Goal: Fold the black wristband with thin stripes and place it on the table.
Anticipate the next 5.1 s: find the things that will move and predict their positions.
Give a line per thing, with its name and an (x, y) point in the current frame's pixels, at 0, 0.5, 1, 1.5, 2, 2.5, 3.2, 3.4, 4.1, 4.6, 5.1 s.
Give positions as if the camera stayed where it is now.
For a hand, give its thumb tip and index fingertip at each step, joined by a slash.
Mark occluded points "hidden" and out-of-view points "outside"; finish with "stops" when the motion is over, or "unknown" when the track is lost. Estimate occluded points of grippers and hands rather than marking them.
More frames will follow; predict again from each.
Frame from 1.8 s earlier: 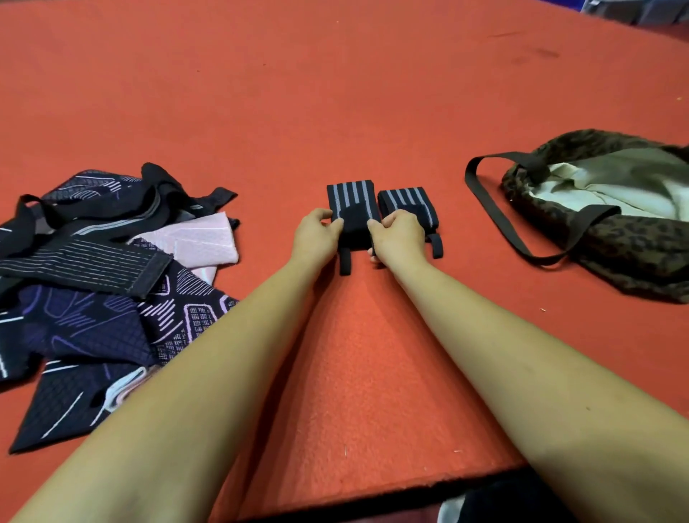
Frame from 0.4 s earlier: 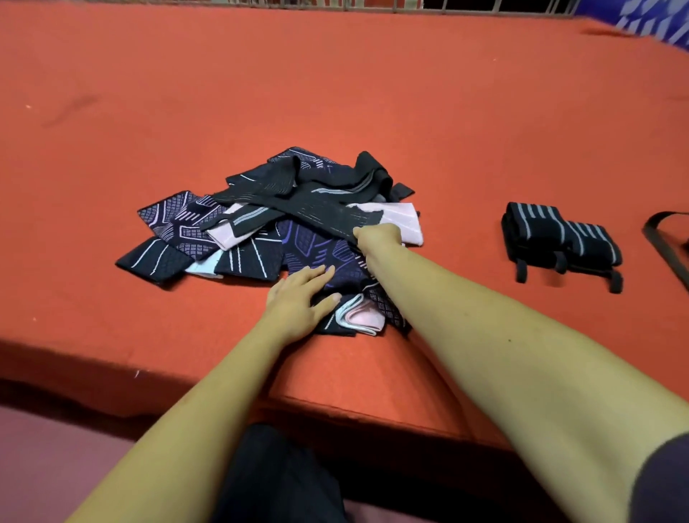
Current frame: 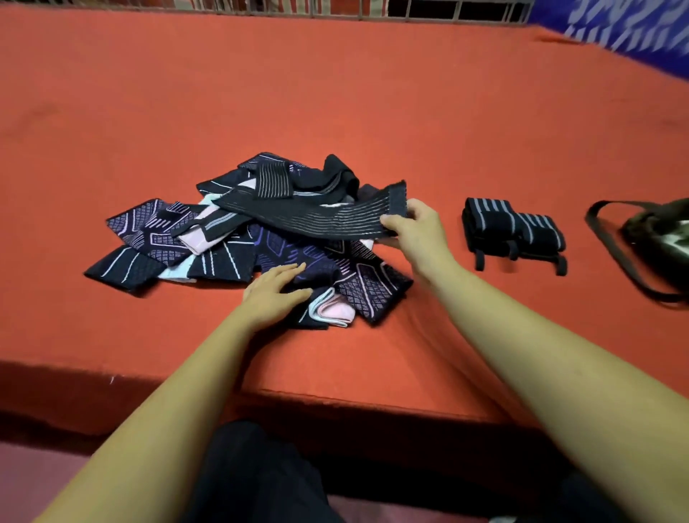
black wristband with thin stripes: (318, 218) (434, 280) (531, 286) (485, 335) (478, 334) (497, 320) (492, 306) (488, 307) (524, 289) (516, 307) (545, 265)
left hand: (309, 291)/(305, 268) (437, 291)/(443, 277) (525, 278)/(536, 268) (457, 262)/(490, 276) (458, 271)/(473, 267) (500, 273)/(497, 264) (456, 250)/(486, 268) (467, 266)/(478, 270) (508, 297)/(519, 312) (504, 288)/(517, 287) (539, 244)/(544, 241)
right hand: (384, 221)/(384, 214) (481, 273)/(502, 275) (584, 194)/(618, 189) (523, 275)/(511, 260) (487, 319)/(480, 297) (526, 251)/(511, 248) (509, 311)/(500, 301) (522, 337)/(507, 311) (543, 273)/(541, 257) (544, 340)/(520, 312) (561, 274)/(571, 274)

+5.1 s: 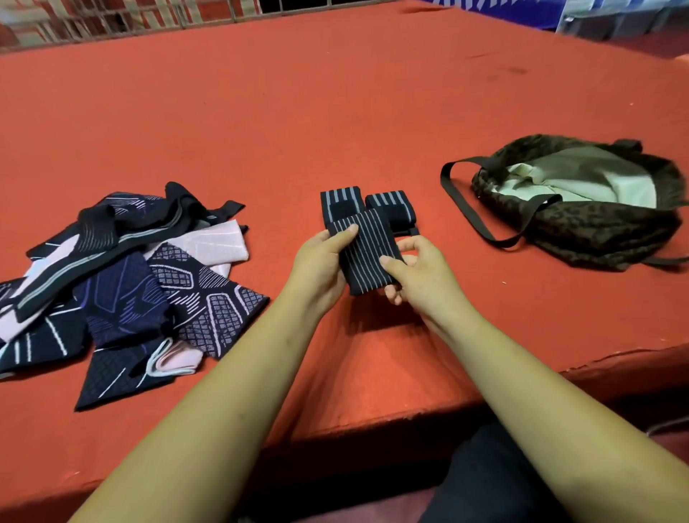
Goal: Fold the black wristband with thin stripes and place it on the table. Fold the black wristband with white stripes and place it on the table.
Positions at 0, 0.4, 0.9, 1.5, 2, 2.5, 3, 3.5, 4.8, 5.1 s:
black wristband with thin stripes: (366, 251) (385, 194) (389, 212) stops
black wristband with white center stripes: (108, 248) (108, 248) (108, 248) (108, 248) (108, 248) (140, 253) (145, 239) (224, 289) (280, 345) (293, 327)
left hand: (355, 232)/(362, 227) (376, 173)/(369, 181) (375, 198)/(359, 198) (271, 214)/(274, 218) (101, 325)/(88, 303) (69, 296)/(51, 264) (67, 256)/(75, 266) (72, 258)/(161, 284) (240, 338)/(253, 318) (262, 326)/(278, 324)
right hand: (384, 256)/(390, 254) (406, 205)/(408, 203) (411, 220)/(412, 215) (371, 217)/(361, 224) (168, 292)/(178, 286) (142, 253)/(148, 239) (134, 231)/(134, 235) (159, 271)/(152, 279) (246, 294)/(256, 290) (259, 232)/(259, 224)

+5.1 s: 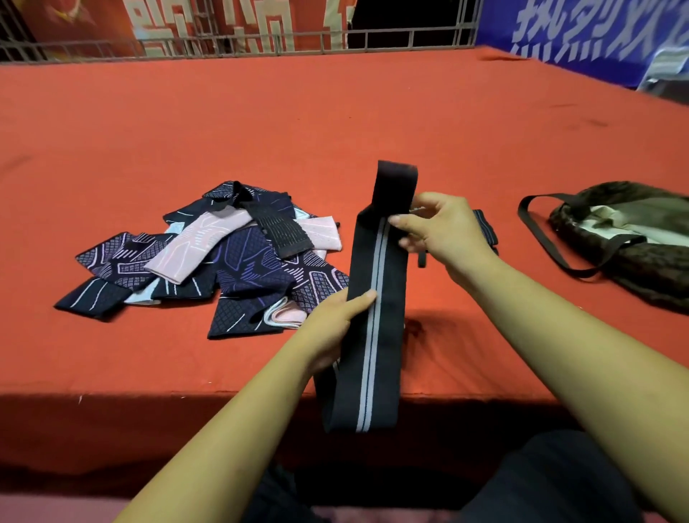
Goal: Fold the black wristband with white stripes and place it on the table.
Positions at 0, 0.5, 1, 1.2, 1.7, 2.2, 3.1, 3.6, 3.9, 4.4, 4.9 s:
black wristband with white center stripes: (374, 313) (376, 328) (382, 325) (393, 309) (381, 314) (386, 312) (402, 301) (399, 306) (407, 308) (421, 300) (422, 304)
left hand: (375, 295)/(386, 298) (349, 260)/(383, 268) (390, 300)/(392, 280) (393, 299)/(400, 300) (354, 258)/(396, 270) (379, 268)/(385, 262) (393, 278)/(406, 279) (385, 268)/(396, 269) (396, 265)/(403, 261) (411, 293)/(428, 296) (410, 299)/(414, 307)
right hand: (394, 219)/(393, 214) (404, 285)/(374, 269) (391, 260)/(395, 256) (396, 241)/(403, 234) (392, 313)/(380, 294) (401, 286)/(414, 277) (414, 276)/(410, 256) (422, 325)/(407, 293) (407, 283)/(418, 270) (431, 273)/(432, 265) (436, 282)/(426, 274)

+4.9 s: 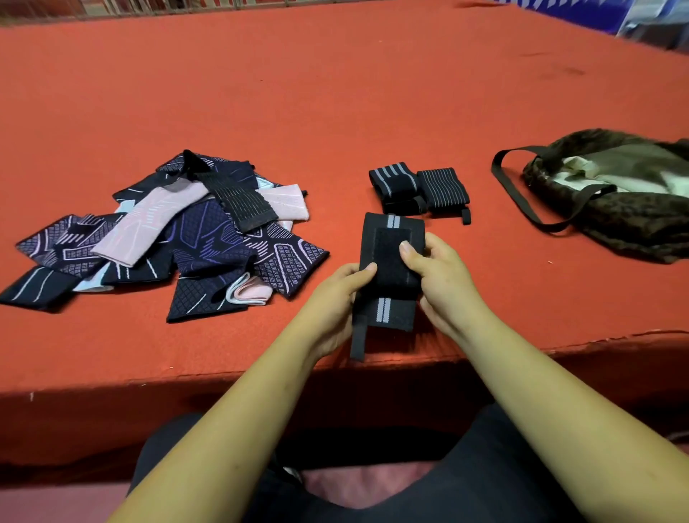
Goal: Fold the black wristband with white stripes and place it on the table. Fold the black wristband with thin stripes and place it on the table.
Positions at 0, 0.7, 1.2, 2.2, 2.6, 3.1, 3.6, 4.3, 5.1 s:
black wristband with white center stripes: (389, 270) (384, 268) (390, 194) (396, 181) (395, 175) stops
black wristband with thin stripes: (239, 199) (239, 199) (239, 199) (239, 199) (239, 199) (239, 199) (235, 196) (324, 216) (394, 248)
left hand: (375, 265)/(382, 273) (374, 253)/(383, 255) (377, 183)/(377, 196) (380, 173)/(372, 180) (359, 155)/(354, 168) (246, 217)/(238, 225) (238, 221)/(238, 226) (308, 201)/(311, 156) (373, 199)/(405, 219)
right hand: (401, 246)/(391, 238) (427, 281)/(400, 271) (397, 202)/(396, 208) (416, 189)/(415, 194) (431, 171)/(431, 179) (272, 222)/(292, 218) (265, 208)/(268, 210) (320, 160)/(320, 158) (409, 108)/(405, 102)

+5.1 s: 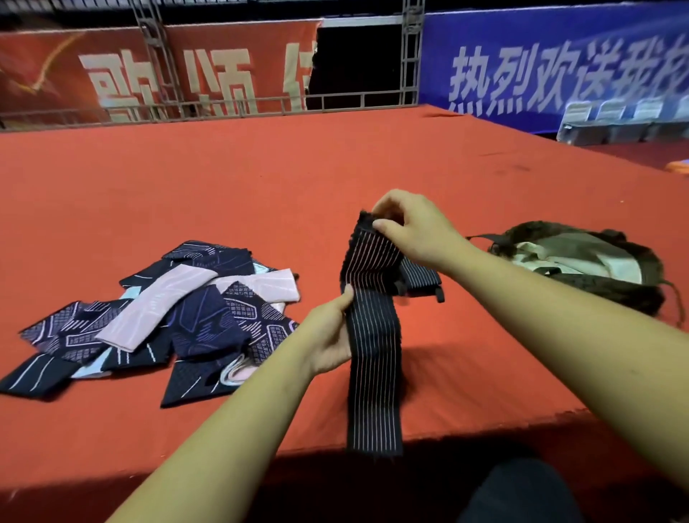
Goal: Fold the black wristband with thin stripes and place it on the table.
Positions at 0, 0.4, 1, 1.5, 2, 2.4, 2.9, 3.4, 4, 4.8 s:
black wristband with thin stripes: (374, 329) (362, 347) (362, 350) (372, 362) (372, 362) (367, 366) (379, 368) (377, 353) (378, 344) (390, 343)
left hand: (353, 288)/(382, 304) (334, 297)/(362, 295) (338, 284)/(363, 300) (356, 299)/(389, 327) (363, 342)/(377, 328) (361, 343)/(375, 327) (380, 348)/(390, 335) (369, 337)/(384, 344) (369, 320)/(375, 310) (382, 346)/(395, 354)
right hand: (377, 222)/(373, 217) (354, 322)/(355, 317) (372, 335)/(364, 331) (384, 324)/(381, 319) (387, 305)/(381, 299) (379, 333)/(372, 323) (384, 311)/(379, 323) (377, 308)/(377, 301) (388, 308)/(379, 312) (400, 303)/(399, 301)

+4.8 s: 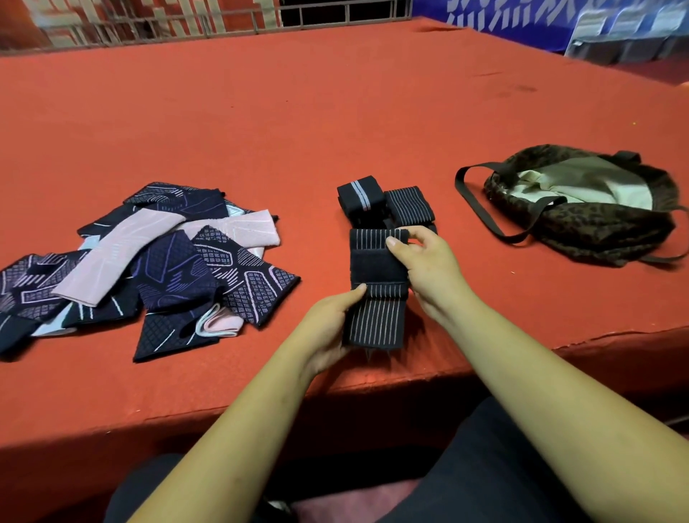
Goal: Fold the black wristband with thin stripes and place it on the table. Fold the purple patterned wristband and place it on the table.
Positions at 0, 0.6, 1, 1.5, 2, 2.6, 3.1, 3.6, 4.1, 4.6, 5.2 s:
black wristband with thin stripes: (378, 286) (363, 275) (407, 225) (407, 192) (405, 204) stops
purple patterned wristband: (245, 273) (245, 273) (245, 273) (245, 273) (245, 273) (245, 273) (238, 277) (281, 277) (370, 264) (395, 300) (430, 294)
left hand: (369, 289)/(383, 297) (350, 260)/(363, 256) (392, 211)/(390, 219) (398, 183)/(384, 186) (396, 188)/(381, 181) (255, 233)/(259, 237) (228, 309)/(222, 291) (215, 296)/(215, 291) (326, 281)/(348, 294) (351, 283)/(342, 282) (418, 274)/(418, 255)
right hand: (388, 241)/(387, 239) (390, 293)/(384, 266) (414, 236)/(414, 237) (426, 198)/(432, 198) (421, 209)/(427, 208) (339, 241)/(337, 244) (263, 296)/(284, 280) (303, 245)/(298, 239) (402, 213)/(376, 215) (451, 276)/(463, 254) (447, 270)/(433, 281)

